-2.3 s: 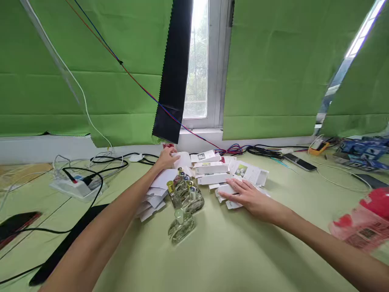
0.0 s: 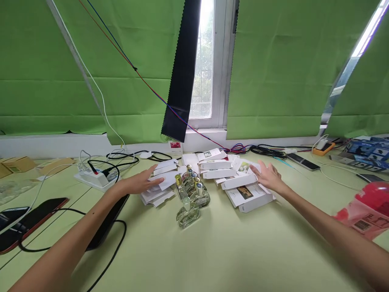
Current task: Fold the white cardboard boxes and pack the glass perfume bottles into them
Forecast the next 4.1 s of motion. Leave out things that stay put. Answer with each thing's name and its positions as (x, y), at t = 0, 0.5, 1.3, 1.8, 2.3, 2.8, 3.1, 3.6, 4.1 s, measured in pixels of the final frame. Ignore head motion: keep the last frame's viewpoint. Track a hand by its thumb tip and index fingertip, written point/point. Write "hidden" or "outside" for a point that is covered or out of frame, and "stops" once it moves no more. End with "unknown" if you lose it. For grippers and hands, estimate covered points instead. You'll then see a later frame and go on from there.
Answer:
pile of white cardboard inserts: hidden hidden (162, 188) (157, 192) (157, 192) (156, 192) (157, 192) (159, 189) (153, 189)
right hand: (250, 166)/(256, 162) (243, 170)/(249, 166) (212, 165)/(217, 159) (214, 170)/(218, 164) (216, 168)/(219, 163) (217, 162)/(219, 160) (218, 159)/(217, 157) (215, 159)/(213, 156) (192, 167)/(191, 165)

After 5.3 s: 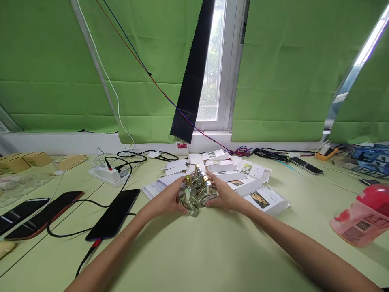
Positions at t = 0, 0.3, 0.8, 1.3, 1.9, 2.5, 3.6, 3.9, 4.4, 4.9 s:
clear glass perfume bottle with silver cap: (207, 194) (209, 195) (210, 194) (211, 195) (215, 194) (218, 197) stops
left hand: (189, 212)/(193, 181) (192, 214)/(191, 190) (191, 219)/(191, 197) (190, 210)/(188, 193) (190, 207)/(187, 189) (198, 197)/(189, 187) (195, 192)/(191, 198) (195, 192)/(192, 198) (196, 194)/(193, 198) (195, 192)/(194, 195)
right hand: (206, 206)/(203, 172) (209, 203)/(206, 175) (211, 203)/(208, 182) (210, 203)/(207, 184) (220, 207)/(219, 192) (206, 186)/(208, 170) (192, 180)/(189, 178) (183, 179)/(190, 186) (194, 192)/(191, 196) (190, 177)/(188, 177)

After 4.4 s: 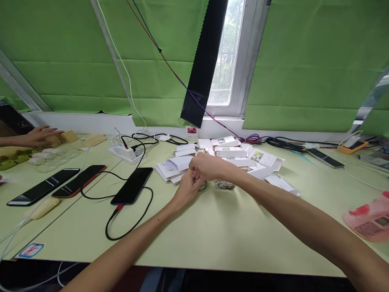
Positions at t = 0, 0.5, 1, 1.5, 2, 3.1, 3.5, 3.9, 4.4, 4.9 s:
clear glass perfume bottle with silver cap: (225, 184) (225, 184) (225, 184) (225, 184) (227, 182) (228, 178) stops
left hand: (203, 175)/(200, 178) (202, 173)/(201, 176) (206, 175)/(202, 171) (218, 184)/(218, 177) (229, 182)/(227, 182) (232, 175)/(225, 162) (230, 174)/(224, 162) (234, 179)/(233, 171) stops
right hand: (201, 173)/(198, 176) (197, 159)/(195, 159) (200, 161)/(196, 157) (222, 165)/(230, 168) (228, 169)/(230, 177) (223, 158)/(224, 161) (222, 165)/(223, 167) (221, 165)/(224, 167) (220, 165)/(225, 169) (223, 162)/(222, 166)

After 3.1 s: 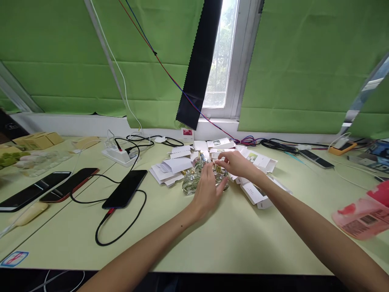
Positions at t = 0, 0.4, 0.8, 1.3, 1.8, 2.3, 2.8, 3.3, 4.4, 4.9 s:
left hand: (225, 177)/(219, 164) (224, 176)/(218, 165) (228, 182)/(227, 173) (226, 180)/(226, 174) (225, 181)/(226, 176) (226, 182)/(226, 174) (208, 174)/(210, 171) (211, 174)/(211, 173) (208, 175)/(209, 172) (209, 174)/(207, 172)
right hand: (217, 160)/(218, 163) (216, 167)/(218, 169) (215, 167)/(218, 170) (214, 168)/(220, 172) (217, 164)/(216, 169) (217, 163)/(216, 167) (200, 160)/(207, 163) (203, 162)/(205, 164) (201, 162)/(208, 167) (212, 161)/(212, 164)

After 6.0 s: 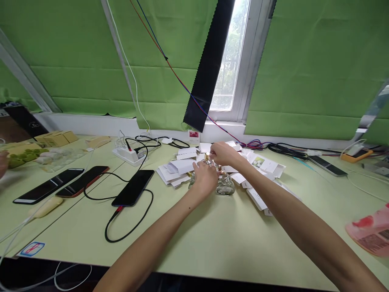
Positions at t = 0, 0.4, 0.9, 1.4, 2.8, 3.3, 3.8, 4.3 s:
pile of white cardboard inserts: (176, 171) (176, 171) (176, 171) (176, 171) (176, 171) (184, 169) (186, 168) (179, 171)
left hand: (218, 172)/(211, 171) (219, 172)/(211, 165) (221, 167)/(211, 166) (222, 167)/(211, 167) (164, 153)/(167, 152) (172, 164)/(174, 167) (174, 166)/(175, 168) (156, 165)/(156, 162)
right hand: (212, 156)/(213, 159) (209, 153)/(210, 154) (206, 157)/(206, 160) (217, 162)/(214, 161) (281, 159)/(278, 159) (273, 171)/(273, 167) (271, 173)/(272, 167) (277, 169)/(278, 167)

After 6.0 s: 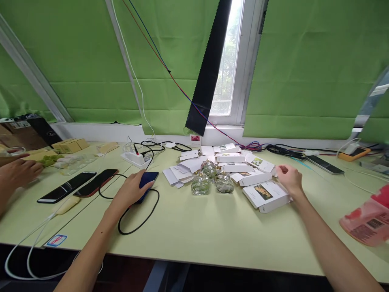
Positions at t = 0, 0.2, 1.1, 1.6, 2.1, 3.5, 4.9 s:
pile of white cardboard inserts: (182, 171) (182, 171) (186, 170) (189, 168) (189, 167) (189, 167) (183, 171)
left hand: (151, 181)/(146, 170) (152, 185)/(144, 173) (178, 157)/(177, 157) (179, 165)/(180, 167) (178, 165)/(179, 167) (179, 164)/(180, 167) (222, 188)/(220, 195)
right hand: (277, 168)/(277, 169) (277, 167)/(276, 170) (275, 168)/(275, 170) (270, 173)/(272, 168) (270, 172)/(271, 168) (271, 170)/(273, 166) (230, 174)/(226, 171)

